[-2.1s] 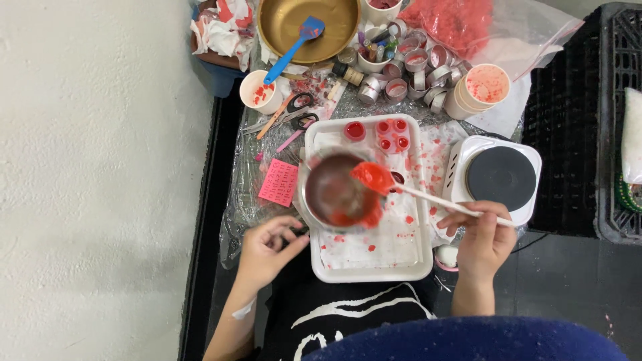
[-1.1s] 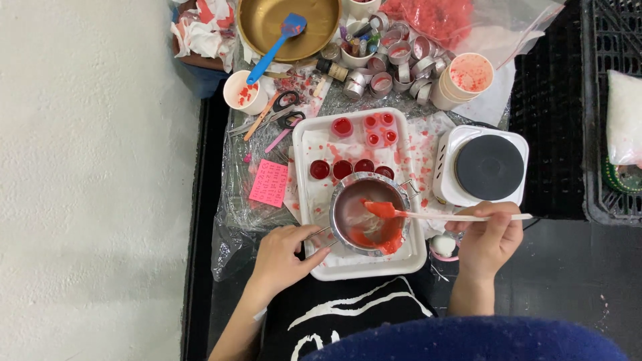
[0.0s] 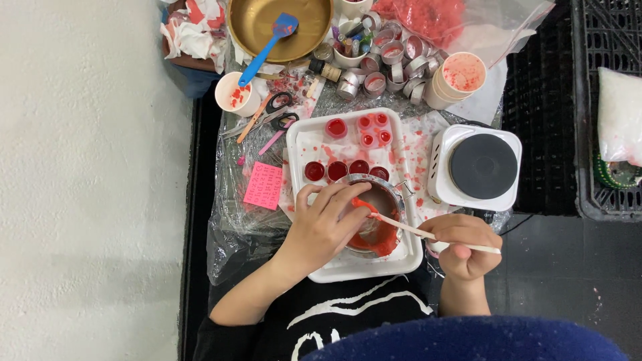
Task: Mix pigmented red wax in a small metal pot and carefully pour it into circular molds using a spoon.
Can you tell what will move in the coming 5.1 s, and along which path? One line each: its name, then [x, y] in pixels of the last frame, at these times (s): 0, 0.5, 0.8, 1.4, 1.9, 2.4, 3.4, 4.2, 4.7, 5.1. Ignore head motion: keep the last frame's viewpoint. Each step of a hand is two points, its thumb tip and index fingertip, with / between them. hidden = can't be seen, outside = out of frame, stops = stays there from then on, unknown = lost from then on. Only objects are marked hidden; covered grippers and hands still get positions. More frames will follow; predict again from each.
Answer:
long white plastic spoon coated in red wax: [423, 234] [422, 234] [422, 232] [432, 215] [439, 207] [439, 211] [428, 210] [436, 209] [425, 209] [419, 207]
left hand: [359, 220]/[362, 210] [358, 218]/[364, 209] [358, 217]/[361, 207] [359, 226]/[356, 215] [354, 228]/[358, 219] [356, 221]/[364, 208] [358, 236]/[363, 227] [355, 229]/[359, 219] [345, 232]/[355, 221] [282, 176]/[283, 162]
right hand: [459, 252]/[442, 230] [456, 253]/[439, 233] [454, 251]/[438, 229] [471, 222]/[450, 209] [494, 196]/[470, 201] [491, 203]/[469, 206] [472, 209]/[454, 215] [492, 201]/[469, 208] [465, 201]/[451, 210] [459, 193]/[445, 202]

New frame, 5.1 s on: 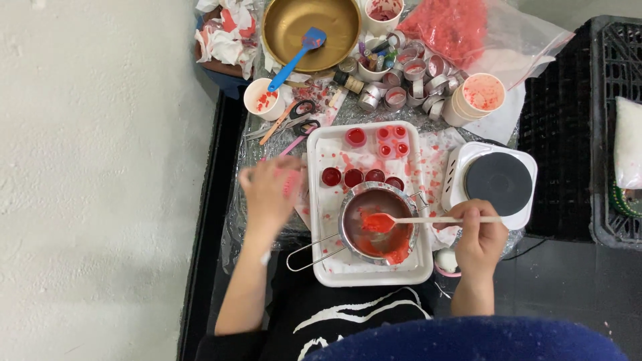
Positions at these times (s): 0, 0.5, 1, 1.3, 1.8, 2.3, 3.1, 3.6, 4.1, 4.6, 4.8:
long white plastic spoon coated in red wax: [431, 220] [408, 203] [408, 188] [405, 191] [385, 155] [402, 159] [394, 149] [372, 151] [361, 162] [350, 170] [351, 174]
thin metal scraping tool: hidden hidden [383, 195] [420, 208] [427, 210] [415, 201] [411, 203] [404, 214] [419, 202] [414, 204] [411, 201]
left hand: [299, 180]/[302, 166] [291, 135]/[292, 129] [373, 202]/[372, 195] [406, 203]/[400, 168] [395, 146]/[392, 143] [412, 155]/[400, 144] [403, 141]/[395, 134] [379, 140]/[371, 139] [363, 152]/[359, 149] [350, 161]/[352, 158] [351, 165]/[354, 159]
right hand: [472, 208]/[457, 216] [433, 197]/[439, 191] [380, 218]/[386, 194] [421, 211]/[419, 195] [429, 218]/[426, 204] [428, 210]/[415, 195] [424, 216]/[413, 202] [418, 225]/[405, 211] [432, 213]/[421, 194] [425, 214]/[417, 201] [421, 212]/[412, 200]

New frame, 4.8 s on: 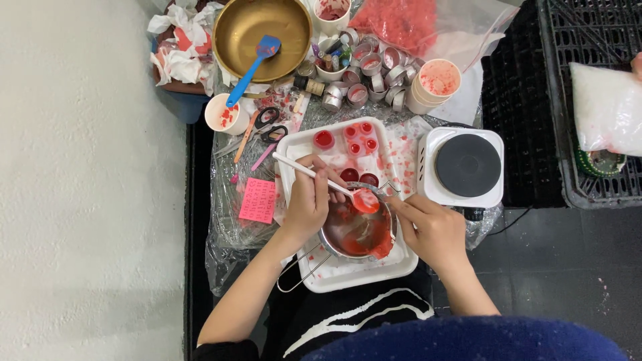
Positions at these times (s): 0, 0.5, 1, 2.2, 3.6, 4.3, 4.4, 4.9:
long white plastic spoon coated in red wax: [325, 182] [314, 187] [308, 191] [312, 193] [320, 199] [327, 185] [330, 178] [333, 161]
thin metal scraping tool: [387, 200] [393, 206] [386, 208] [374, 208] [380, 218] [387, 202] [388, 196] [387, 195]
left hand: [323, 173]/[325, 166] [312, 181]/[314, 177] [306, 185]/[307, 183] [312, 187]/[310, 184] [320, 195]/[333, 194] [336, 185]/[341, 185] [338, 178]/[342, 178] [340, 162]/[347, 166]
right hand: [399, 210]/[388, 199] [404, 215]/[394, 204] [392, 217]/[390, 207] [379, 219]/[378, 206] [387, 226]/[383, 214] [390, 210]/[390, 202] [391, 206]/[391, 200] [392, 201]/[386, 191]

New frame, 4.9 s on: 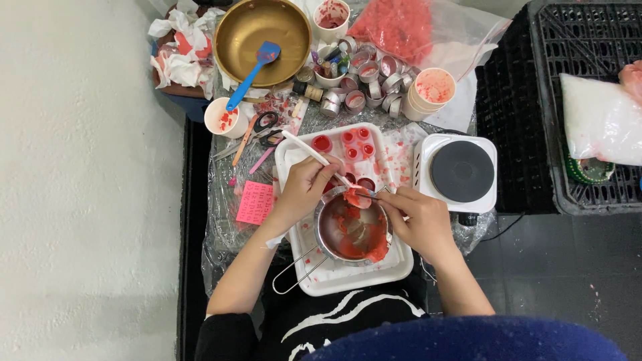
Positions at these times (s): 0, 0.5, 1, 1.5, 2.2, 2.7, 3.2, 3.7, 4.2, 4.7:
long white plastic spoon coated in red wax: [327, 165] [327, 165] [322, 163] [314, 163] [321, 174] [327, 179] [334, 188] [324, 182] stops
thin metal scraping tool: [379, 200] [378, 198] [377, 201] [382, 205] [377, 212] [381, 204] [372, 217] [374, 212] [375, 208] [372, 216]
left hand: [334, 167]/[340, 170] [334, 166]/[339, 172] [328, 162]/[334, 168] [322, 161]/[329, 167] [328, 173]/[334, 176] [333, 177]/[338, 180] [342, 191]/[335, 185] [331, 183]/[329, 179] stops
right hand: [384, 205]/[379, 196] [385, 203]/[379, 194] [383, 208]/[376, 198] [390, 212]/[385, 201] [386, 217]/[381, 208] [387, 211]/[383, 198] [379, 221]/[375, 216] [379, 219]/[372, 213] [385, 216]/[377, 208] [379, 220]/[375, 216]

